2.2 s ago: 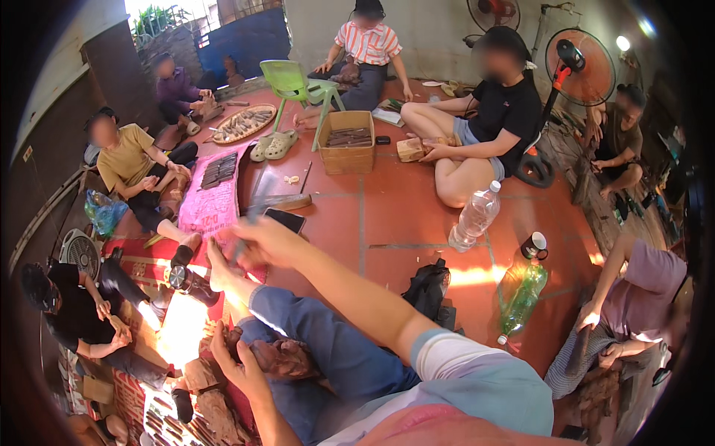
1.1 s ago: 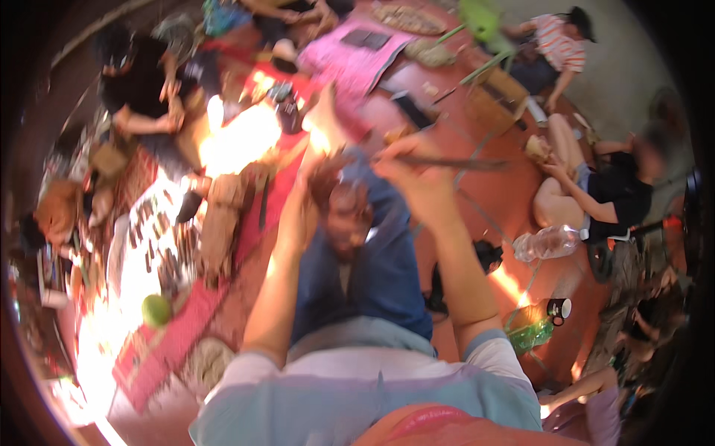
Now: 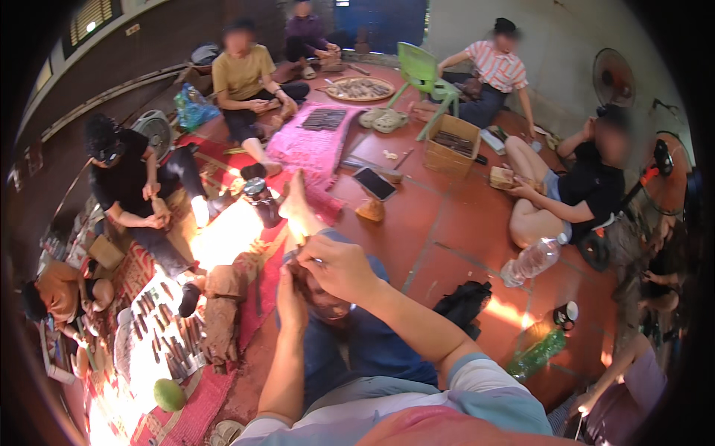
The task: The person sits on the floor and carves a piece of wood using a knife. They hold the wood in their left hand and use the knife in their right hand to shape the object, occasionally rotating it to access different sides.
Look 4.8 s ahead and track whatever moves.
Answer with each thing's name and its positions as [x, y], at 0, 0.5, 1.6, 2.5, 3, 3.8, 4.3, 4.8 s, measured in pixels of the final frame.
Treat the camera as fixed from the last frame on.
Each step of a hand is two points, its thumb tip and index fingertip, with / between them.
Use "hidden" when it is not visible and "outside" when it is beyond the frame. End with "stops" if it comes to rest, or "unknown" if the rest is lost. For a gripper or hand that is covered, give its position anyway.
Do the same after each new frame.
dark reddish wooden figurine: [324, 299] [325, 298] [322, 289] [326, 281] [328, 279] stops
flat metal carving knife: [316, 261] hidden [339, 244] [379, 241] [379, 227] [381, 233] [390, 244] [458, 288]
left hand: [278, 268]/[295, 254] [281, 263]/[296, 246] [286, 269]/[300, 251] [282, 266]/[307, 252] [305, 262]/[309, 252] [307, 260]/[314, 256] [307, 260]/[309, 251] [303, 252]/[307, 255]
right hand: [308, 259]/[309, 255] [306, 256]/[309, 254] [314, 249]/[315, 248] [324, 248]/[325, 245] [325, 236]/[328, 234] [330, 238]/[332, 235] [343, 237]/[349, 237] [423, 274]/[431, 269]

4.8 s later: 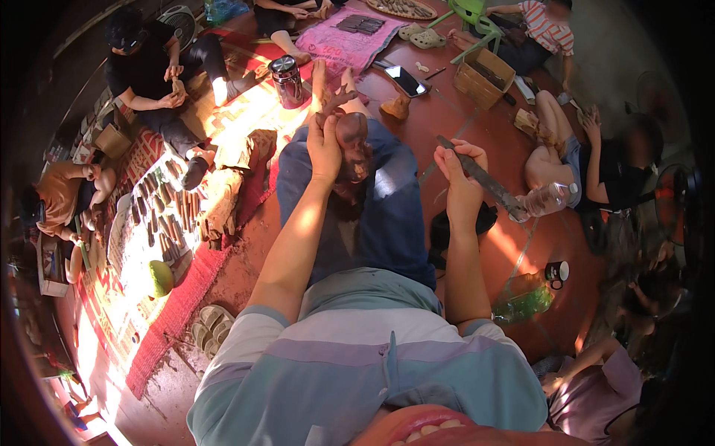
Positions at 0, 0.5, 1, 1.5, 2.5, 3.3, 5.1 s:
flat metal carving knife: [480, 176] [462, 157] [451, 154] [432, 122] [416, 94] [420, 45] [350, 97]
left hand: [331, 117]/[333, 122] [314, 125]/[316, 119] [333, 118]/[339, 115] [364, 149]/[336, 116] [371, 154]/[335, 118] [376, 153]/[338, 115] [317, 137]/[347, 135]
right hand: [450, 152]/[458, 150] [435, 136]/[436, 130] [435, 143]/[432, 139] [394, 110]/[397, 106] [376, 97]/[380, 92] [387, 75]/[395, 72] [348, 119]/[351, 111]

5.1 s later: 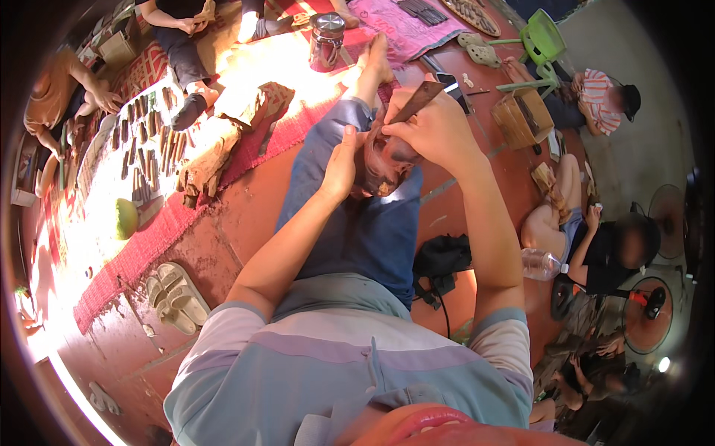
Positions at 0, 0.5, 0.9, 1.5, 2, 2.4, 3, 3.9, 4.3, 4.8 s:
flat metal carving knife: [411, 106] [401, 118] [417, 117] [417, 110] [415, 112] [402, 126] [411, 115] [413, 117] [403, 107] [400, 123]
right hand: [397, 131]/[404, 122] [390, 127]/[399, 127] [389, 123]/[398, 118] [385, 130]/[393, 122] [390, 124]/[402, 119] [385, 129]/[392, 117] [387, 130]/[396, 118] [388, 129]/[394, 122] [387, 123]/[395, 118] [380, 131]/[390, 116]

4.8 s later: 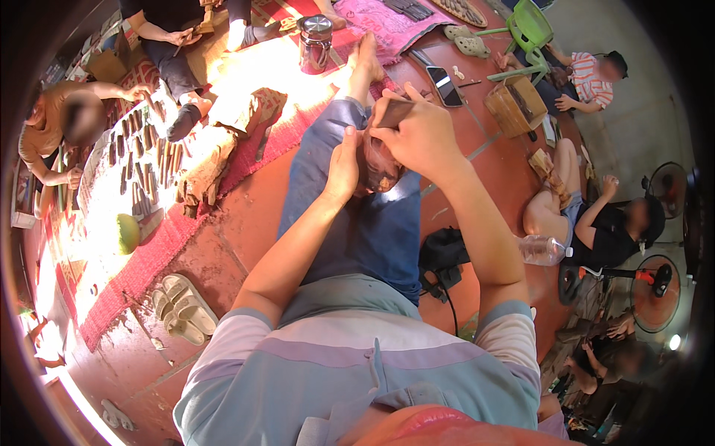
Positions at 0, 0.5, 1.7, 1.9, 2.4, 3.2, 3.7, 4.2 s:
dark reddish wooden figurine: [379, 164] [380, 159] [381, 157] [383, 156] [387, 151] [387, 150] [397, 154] [408, 154]
flat metal carving knife: [392, 115] [403, 88] [419, 107] [414, 97] [422, 107] [427, 94] [405, 99] [413, 100]
left hand: [347, 126]/[374, 132] [347, 125]/[373, 132] [346, 126]/[375, 133] [346, 126]/[375, 134] [345, 128]/[375, 133] [344, 125]/[363, 116] [344, 115]/[365, 110] [347, 112]/[371, 104]
right hand: [373, 124]/[382, 108] [379, 117]/[385, 108] [386, 117]/[393, 111] [390, 120]/[395, 112] [401, 122]/[400, 118] [400, 115]/[397, 110] [395, 119]/[396, 111] [400, 114]/[397, 110]

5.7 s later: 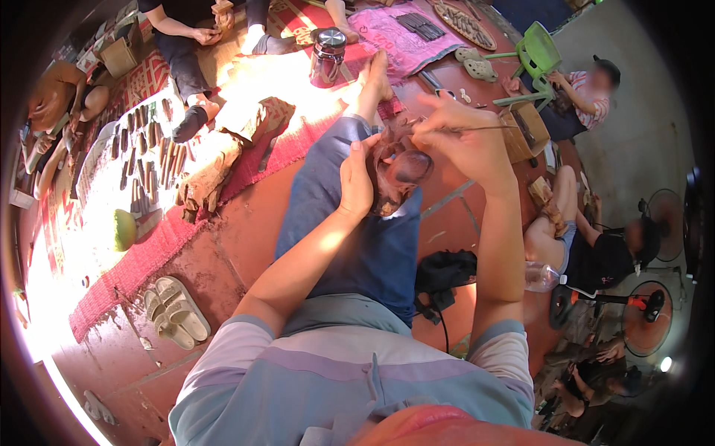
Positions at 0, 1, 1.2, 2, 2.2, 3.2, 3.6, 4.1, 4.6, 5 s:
dark reddish wooden figurine: [398, 169] [389, 179] [389, 179] [389, 179] [389, 179] [389, 179] [388, 175] [382, 179] [396, 165] [386, 167]
flat metal carving knife: [467, 129] [518, 154] [525, 176] [496, 188] [501, 186] [484, 204] [491, 210] [430, 137] [439, 129] [491, 184]
left hand: [353, 140]/[383, 134] [383, 61]/[378, 59] outside [302, 228]/[294, 216] [329, 193]/[310, 170] [324, 177]/[307, 149] [409, 153]/[403, 113] [390, 148]/[394, 124] [380, 137]/[379, 119] [377, 135]/[377, 125]
right hand: [418, 140]/[417, 136] [494, 132]/[498, 121] [508, 151]/[507, 134] [488, 168]/[492, 149] [490, 162]/[492, 143] [472, 180]/[469, 172] [463, 177]/[469, 171] [410, 119]/[411, 112] [407, 111]/[407, 105] [472, 158]/[475, 152]

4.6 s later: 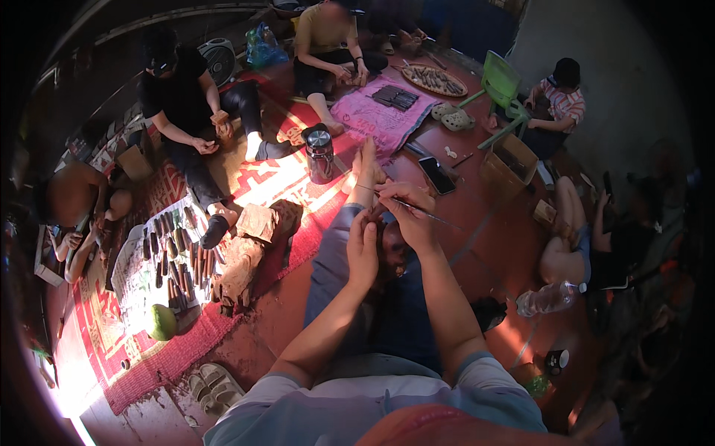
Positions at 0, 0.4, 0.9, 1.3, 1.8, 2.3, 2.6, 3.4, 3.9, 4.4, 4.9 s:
dark reddish wooden figurine: [391, 245] [384, 249] [377, 252] [384, 248] [382, 251] [382, 250] [385, 250] [388, 250] [386, 249] [383, 259] [381, 242]
flat metal carving knife: [413, 209] [470, 238] [485, 265] [569, 334] [549, 298] [531, 273] [529, 274] [486, 253] [430, 216] [406, 228] [454, 196]
left hand: [373, 226]/[370, 210] [370, 224]/[369, 215] [359, 227]/[359, 218] [362, 223]/[369, 216] [368, 225]/[362, 217] [367, 227]/[371, 218] [367, 227]/[371, 213] [360, 221]/[371, 212] [363, 232]/[362, 215] [347, 227]/[360, 211] [346, 224]/[355, 212]
right hand: [385, 201]/[383, 196] [447, 223]/[450, 216] [469, 232]/[471, 228] [586, 307]/[583, 297] [566, 271]/[561, 263] [542, 256]/[534, 249] [536, 250]/[529, 244] [452, 229]/[456, 224] [401, 225]/[401, 217] [388, 227]/[389, 221] [417, 193]/[421, 193]

